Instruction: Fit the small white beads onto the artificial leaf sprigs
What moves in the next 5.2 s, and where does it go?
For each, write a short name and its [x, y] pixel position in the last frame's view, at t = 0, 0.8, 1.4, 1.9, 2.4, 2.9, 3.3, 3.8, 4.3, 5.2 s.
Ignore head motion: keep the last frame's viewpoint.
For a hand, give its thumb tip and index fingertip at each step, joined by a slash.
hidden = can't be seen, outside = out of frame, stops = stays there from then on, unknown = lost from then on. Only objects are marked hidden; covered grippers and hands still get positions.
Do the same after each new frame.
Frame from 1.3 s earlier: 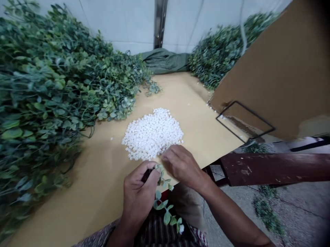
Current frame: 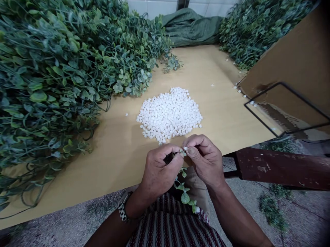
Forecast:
green artificial leaf sprig: [182, 181] [184, 180] [184, 180] [184, 182] [183, 183] [184, 184] [184, 182] [184, 184] [186, 164] hidden
left hand: [181, 154]/[185, 163] [179, 154]/[180, 165] [178, 154]/[184, 164] [178, 154]/[185, 163] [179, 154]/[185, 163] [181, 154]/[187, 164] [181, 153]/[186, 163] [184, 153]/[185, 162] [180, 136]/[169, 140] [181, 180]/[187, 186]
right hand: [187, 147]/[187, 151] [187, 149]/[187, 152] [187, 150]/[186, 154] [185, 152]/[183, 154] [185, 152]/[183, 154] [186, 153]/[185, 158] [188, 152]/[186, 153] [187, 154]/[186, 151] [197, 175]/[199, 156] [191, 165]/[191, 165]

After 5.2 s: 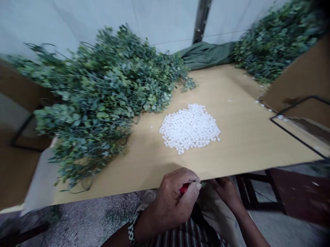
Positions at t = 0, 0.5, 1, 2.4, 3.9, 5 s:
green artificial leaf sprig: hidden hidden [145, 164] [205, 172] [191, 161] [198, 165]
left hand: [201, 185]/[207, 193] [94, 158]/[94, 151] [124, 179]/[121, 174] [222, 175]/[213, 169] [202, 161]/[199, 160] [207, 166]/[207, 167]
right hand: [212, 179]/[212, 180] [192, 189]/[188, 183] [186, 220]/[171, 209] [195, 175]/[202, 190] [213, 152]/[214, 157] [214, 161]/[215, 162]

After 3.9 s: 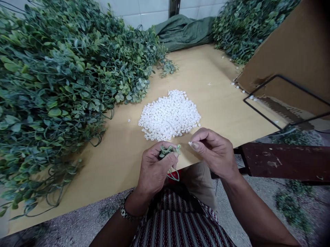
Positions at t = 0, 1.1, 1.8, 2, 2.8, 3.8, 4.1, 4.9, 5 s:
green artificial leaf sprig: [170, 154] [177, 157] [176, 157] [175, 158] [176, 157] [176, 157] [176, 157] [179, 160] [179, 160]
small white bead: [190, 143] [191, 150] [186, 152] [188, 150] [190, 151] [189, 153] stops
left hand: [180, 152]/[178, 152] [186, 156]/[186, 157] [186, 158]/[185, 157] [186, 156]/[184, 156] [187, 156]/[187, 159] [185, 158]/[187, 160] [187, 154]/[187, 159] [183, 155]/[184, 157] [183, 154]/[184, 156]
right hand: [191, 142]/[193, 146] [192, 150]/[193, 152] [187, 153]/[187, 155] [189, 151]/[189, 153] [191, 152]/[192, 154] [190, 155]/[188, 157] [190, 156]/[188, 158] [203, 144]/[200, 144] [206, 130]/[202, 131]

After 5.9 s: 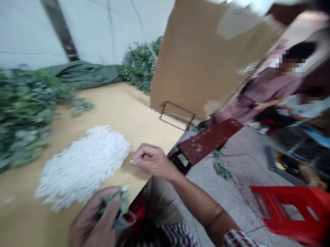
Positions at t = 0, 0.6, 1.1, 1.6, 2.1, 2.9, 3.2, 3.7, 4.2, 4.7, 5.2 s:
green artificial leaf sprig: [117, 213] [122, 211] [119, 209] [122, 207] [122, 208] [122, 208] [123, 207] [122, 207] [125, 207] [126, 211] [126, 208]
small white bead: [132, 162] [133, 193] [125, 203] [132, 192] [134, 190] [131, 192] [130, 192] [129, 194] [130, 194] hidden hidden
right hand: [126, 165]/[135, 165] [132, 195]/[135, 195] [130, 207]/[122, 213] [134, 193]/[133, 196] [135, 191]/[136, 193] [134, 193]/[131, 197] [133, 193]/[130, 198] [132, 194]/[130, 199] [135, 195]/[136, 191] [124, 207]/[126, 214] [131, 191]/[130, 198]

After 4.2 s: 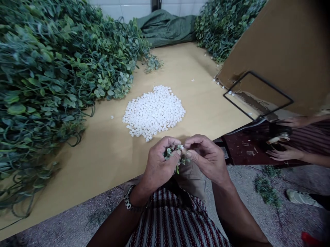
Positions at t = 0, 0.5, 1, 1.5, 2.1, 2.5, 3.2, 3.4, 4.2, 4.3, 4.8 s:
green artificial leaf sprig: [175, 154] [177, 156] [179, 154] [171, 148] [172, 152] [173, 152] [174, 154] [174, 153] [176, 153] stops
left hand: [180, 150]/[181, 148] [184, 157]/[181, 135] [178, 147]/[181, 153] [169, 144]/[172, 145] [171, 147]/[174, 147] [171, 147]/[174, 147] [174, 149]/[176, 150] [175, 149]/[177, 149] [175, 150]/[179, 150] [174, 150]/[179, 149] [174, 149]/[180, 152]
right hand: [185, 150]/[187, 147] [180, 152]/[180, 158] [188, 144]/[185, 148] [181, 119]/[178, 121] [180, 144]/[180, 145] [179, 143]/[179, 144] [179, 145]/[179, 146] [180, 146]/[180, 146] [180, 145]/[180, 146] [180, 145]/[180, 146] [180, 148]/[178, 149]

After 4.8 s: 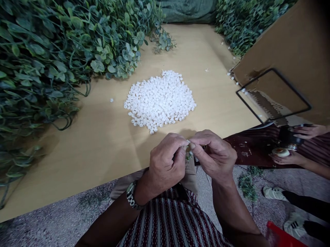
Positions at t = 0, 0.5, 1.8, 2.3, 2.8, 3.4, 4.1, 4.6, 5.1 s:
green artificial leaf sprig: [188, 152] [186, 153] [183, 147] [182, 146] [182, 149] [187, 155] [189, 150] [186, 150] [187, 148]
small white bead: [189, 142] hidden [186, 143] hidden hidden [193, 146] [191, 134] [184, 135] hidden
left hand: [184, 145]/[192, 150] [181, 144]/[190, 150] [178, 143]/[188, 145] [178, 145]/[189, 140] [177, 146]/[189, 139] [183, 149]/[189, 141] [190, 153]/[193, 142] [186, 145]/[177, 145] [189, 149]/[184, 145]
right hand: [190, 145]/[189, 146] [187, 146]/[184, 147] [187, 146]/[185, 145] [186, 146]/[184, 147] [185, 147]/[184, 150] [199, 157]/[199, 151] [205, 149]/[204, 150] [203, 146]/[203, 146] [198, 145]/[197, 146]

